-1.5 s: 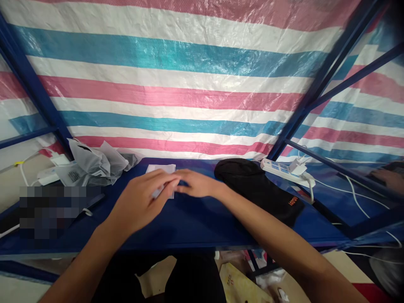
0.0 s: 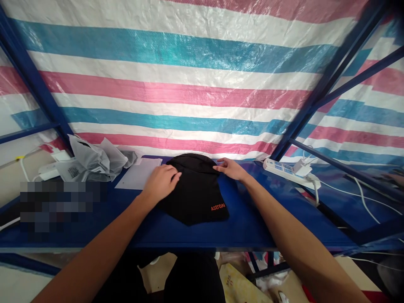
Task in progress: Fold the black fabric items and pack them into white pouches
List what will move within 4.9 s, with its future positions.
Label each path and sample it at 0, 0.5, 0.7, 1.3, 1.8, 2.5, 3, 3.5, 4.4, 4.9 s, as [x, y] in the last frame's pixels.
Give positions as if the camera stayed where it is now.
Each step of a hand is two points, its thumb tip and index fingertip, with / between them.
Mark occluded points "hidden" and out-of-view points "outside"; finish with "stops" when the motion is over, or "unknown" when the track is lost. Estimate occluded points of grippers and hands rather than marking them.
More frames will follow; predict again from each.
black balaclava with orange lettering: [194, 189] [194, 184] [197, 176] [185, 190] [184, 206] [178, 187] [177, 184] [179, 189] [185, 183] [188, 170]
left hand: [184, 174]/[183, 180] [229, 208]/[239, 209] [216, 199]/[217, 195] [175, 198]/[178, 189] [181, 260]/[201, 237] [175, 170]/[178, 171] [175, 165]/[178, 164] [182, 173]/[182, 171] [190, 186]/[195, 173] [186, 172]/[191, 170]
right hand: [214, 168]/[216, 163] [219, 164]/[222, 151] [213, 156]/[215, 138] [186, 156]/[184, 154] [207, 159]/[203, 156] [192, 169]/[189, 161] [190, 179]/[185, 161] [191, 181]/[194, 165] [191, 194]/[191, 182] [198, 165]/[197, 158]

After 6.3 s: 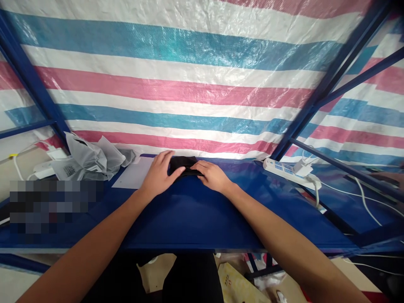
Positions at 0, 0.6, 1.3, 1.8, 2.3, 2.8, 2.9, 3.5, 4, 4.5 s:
black balaclava with orange lettering: [184, 166] [187, 172] [188, 172] [189, 174] [188, 174] [191, 177] [190, 177] [191, 175] [189, 173] [190, 163]
left hand: [184, 170]/[180, 157] [182, 173]/[184, 169] [181, 173]/[185, 174] [187, 177]/[190, 176] [185, 168]/[183, 172] [190, 185]/[192, 174] [189, 185]/[191, 173] [186, 185]/[190, 171] [183, 183]/[185, 164] [170, 168]/[171, 151]
right hand: [198, 175]/[189, 171] [194, 173]/[188, 168] [192, 180]/[188, 173] [194, 173]/[192, 172] [191, 178]/[189, 171] [191, 171]/[192, 174] [192, 172]/[190, 170] [192, 179]/[189, 172] [188, 176]/[187, 165] [195, 169]/[196, 157]

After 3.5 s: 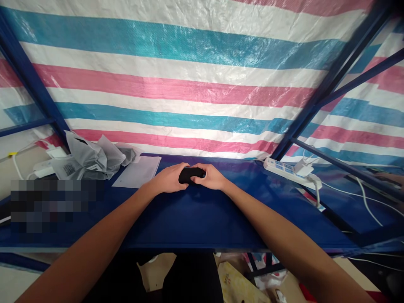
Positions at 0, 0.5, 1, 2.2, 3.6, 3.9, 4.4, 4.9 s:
black balaclava with orange lettering: [191, 175] [189, 173] [190, 162] [198, 159] [187, 166] [188, 163] [187, 164] [186, 170]
plain frosted white pouch: [137, 172] [137, 172] [137, 172] [157, 162] [167, 157] [169, 154] [176, 162] [178, 168]
left hand: [186, 185]/[190, 171] [183, 183]/[186, 164] [170, 167]/[171, 150] [159, 163]/[161, 158] [175, 172]/[176, 153] [171, 172]/[183, 153] [180, 184]/[182, 153] [182, 180]/[188, 158]
right hand: [193, 179]/[190, 171] [189, 175]/[188, 165] [196, 169]/[196, 157] [201, 164]/[203, 154] [192, 171]/[190, 161] [194, 172]/[185, 166] [197, 171]/[188, 168] [192, 175]/[183, 176]

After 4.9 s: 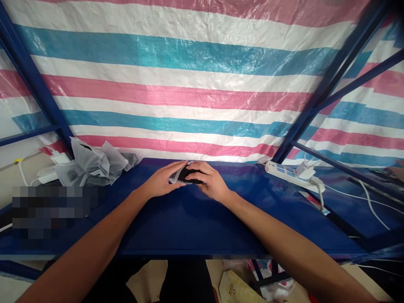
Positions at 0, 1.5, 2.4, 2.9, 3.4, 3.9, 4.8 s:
black balaclava with orange lettering: [188, 174] [184, 170] [183, 170] [183, 168] [184, 167] [183, 173] [185, 178]
plain frosted white pouch: [181, 173] [183, 172] [181, 169] [181, 170] [185, 165] [183, 171] [184, 174]
left hand: [184, 184]/[189, 162] [181, 170]/[184, 164] [177, 165]/[180, 165] [186, 172]/[191, 169] [167, 159]/[168, 159] [181, 170]/[179, 162] [183, 168]/[182, 167]
right hand: [194, 179]/[185, 180] [195, 176]/[192, 164] [196, 167]/[197, 159] [192, 172]/[192, 172] [203, 161]/[206, 164] [199, 167]/[200, 167] [198, 169]/[200, 168]

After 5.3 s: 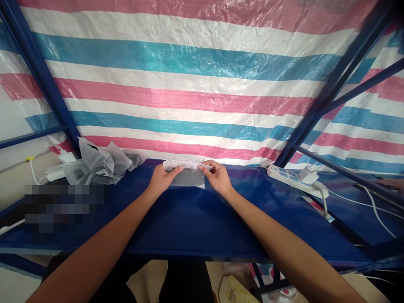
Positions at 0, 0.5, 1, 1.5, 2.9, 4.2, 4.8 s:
plain frosted white pouch: [184, 174] [159, 175] [127, 175] stops
white pouch with printed logo: [95, 159] [95, 159] [88, 156] [93, 154] [186, 172] stops
right hand: [199, 167]/[200, 166] [198, 171]/[199, 165] [198, 172]/[197, 166] [199, 171]/[199, 163] [193, 178]/[189, 174] [200, 174]/[195, 165] [195, 177]/[192, 169]

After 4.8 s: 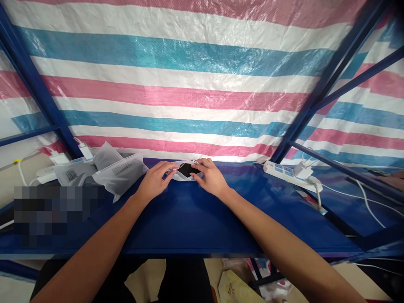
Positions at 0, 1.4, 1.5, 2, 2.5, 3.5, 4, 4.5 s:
white pouch with printed logo: [183, 172] [182, 172] [182, 172] [184, 171] [186, 170] [188, 162] [177, 161] [166, 173]
folded black fabric item: [186, 170] hidden hidden hidden [189, 169] [194, 166] [198, 164] [209, 172]
left hand: [175, 171]/[179, 168] [170, 171]/[172, 173] [169, 171]/[171, 173] [173, 174]/[180, 174] [178, 173]/[185, 164] [178, 169]/[179, 172] [167, 164]/[168, 166] [158, 173]/[154, 160]
right hand: [192, 175]/[188, 167] [192, 173]/[189, 173] [193, 172]/[190, 172] [193, 175]/[189, 174] [194, 174]/[190, 164] [193, 171]/[191, 170] [202, 164]/[202, 164] [216, 156]/[216, 161]

